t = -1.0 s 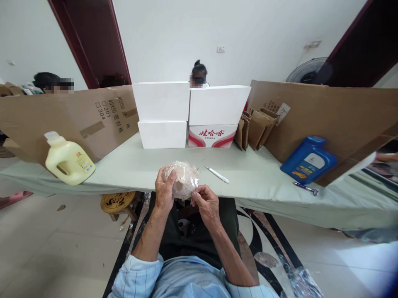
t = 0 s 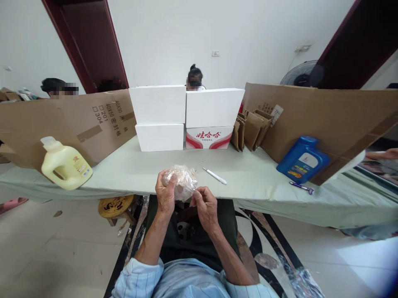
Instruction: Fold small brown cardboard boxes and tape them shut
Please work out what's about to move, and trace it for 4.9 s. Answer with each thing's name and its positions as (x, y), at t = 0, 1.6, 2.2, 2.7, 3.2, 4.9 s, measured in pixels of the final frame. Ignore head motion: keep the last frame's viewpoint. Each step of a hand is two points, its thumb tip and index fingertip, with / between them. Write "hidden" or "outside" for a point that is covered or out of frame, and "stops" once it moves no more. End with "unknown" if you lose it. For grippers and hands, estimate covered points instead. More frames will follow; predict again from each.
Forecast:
crumpled ball of clear tape: (183, 182) hidden (191, 149) stops
white utility knife: (215, 176) (215, 176) (215, 176) (215, 176) (212, 173) (184, 172)
left hand: (176, 175)/(170, 172) (163, 177)/(164, 177) (163, 177)/(163, 178) (163, 178)/(163, 178) (163, 178)/(164, 177) (185, 186)/(189, 182)

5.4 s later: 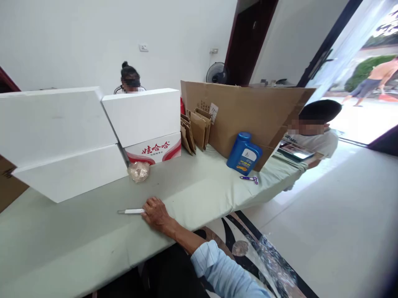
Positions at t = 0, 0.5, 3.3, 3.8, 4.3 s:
white utility knife: (134, 211) (136, 206) hidden hidden (71, 225)
small brown cardboard box: hidden hidden (51, 138) (52, 140) (22, 165)
right hand: (141, 215)/(145, 212) (146, 208)/(146, 213) unknown

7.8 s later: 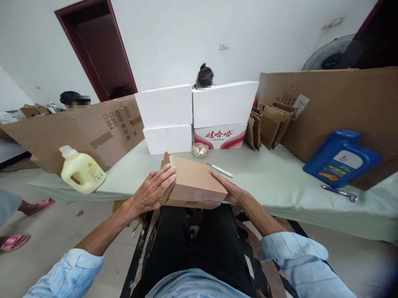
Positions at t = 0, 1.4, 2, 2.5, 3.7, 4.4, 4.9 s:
white utility knife: (221, 171) (227, 164) (196, 183) (195, 182) (197, 179) (225, 172) (222, 178)
small brown cardboard box: (193, 184) (183, 178) stops
left hand: (168, 197)/(177, 176) (167, 199)/(163, 175) (171, 201)/(169, 182) (171, 202)/(169, 184) (171, 202)/(172, 184) (168, 200)/(167, 178) (170, 203)/(164, 173)

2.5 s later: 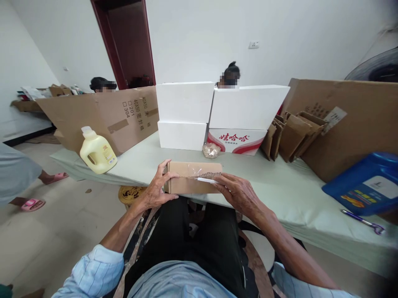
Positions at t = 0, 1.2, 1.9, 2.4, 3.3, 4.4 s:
white utility knife: (207, 180) (208, 177) (238, 176) (233, 182) hidden (246, 189)
left hand: (178, 196)/(179, 178) (179, 196)/(182, 178) (175, 194)/(178, 172) (176, 196)/(176, 167) (182, 182)/(179, 159) (189, 171)/(192, 174)
right hand: (215, 183)/(212, 185) (214, 177)/(216, 181) (241, 178)/(238, 180) (235, 180)/(234, 176) (210, 178)/(215, 169) (198, 185)/(201, 170)

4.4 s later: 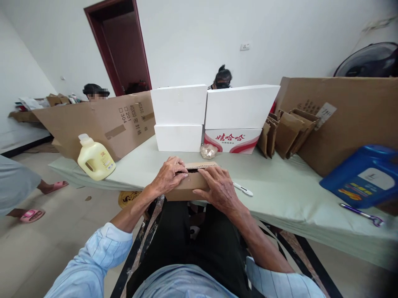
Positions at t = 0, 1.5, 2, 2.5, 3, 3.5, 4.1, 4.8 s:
small brown cardboard box: (188, 182) (189, 183) (185, 185) (186, 187) (186, 189) (186, 191) (186, 195) (186, 199)
strip of clear tape: hidden hidden hidden (189, 178) (189, 180) (189, 181) (188, 185) (176, 181)
left hand: (186, 173)/(189, 175) (183, 173)/(183, 179) (180, 176)/(183, 174) (183, 180)/(186, 185) (184, 180)/(183, 186) (183, 183)/(181, 187) (184, 185)/(183, 192) (181, 176)/(179, 180)
right hand: (195, 187)/(197, 171) (193, 187)/(194, 175) (192, 194)/(195, 177) (191, 195)/(195, 178) (191, 196)/(194, 179) (191, 199)/(194, 183) (191, 202)/(194, 186) (192, 208)/(194, 195)

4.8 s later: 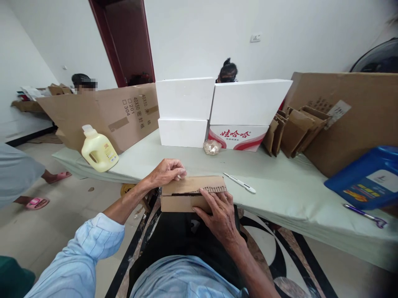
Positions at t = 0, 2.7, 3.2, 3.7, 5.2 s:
crumpled ball of clear tape: (212, 147) (220, 148) stops
small brown cardboard box: (190, 194) hidden hidden (213, 162) (212, 164)
left hand: (186, 171)/(184, 174) (215, 152)/(222, 148) (212, 155)/(220, 147) stops

